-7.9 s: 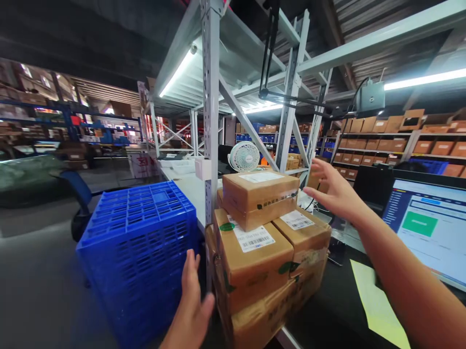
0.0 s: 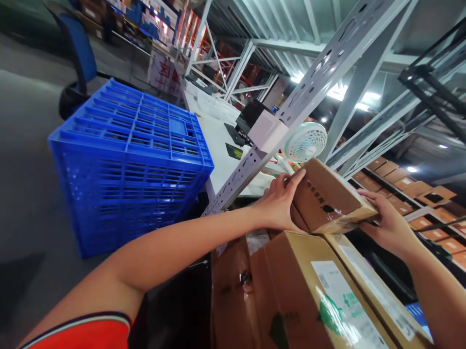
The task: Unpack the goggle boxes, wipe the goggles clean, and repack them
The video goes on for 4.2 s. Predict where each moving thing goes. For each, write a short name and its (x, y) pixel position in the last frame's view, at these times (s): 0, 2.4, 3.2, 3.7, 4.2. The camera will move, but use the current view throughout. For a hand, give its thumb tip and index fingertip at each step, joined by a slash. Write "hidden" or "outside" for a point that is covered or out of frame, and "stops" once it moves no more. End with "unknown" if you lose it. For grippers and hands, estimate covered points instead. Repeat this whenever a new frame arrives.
flat cardboard box with black print: (329, 199) (312, 176) stops
left hand: (309, 238)/(303, 167) (242, 254)/(227, 220) outside unknown

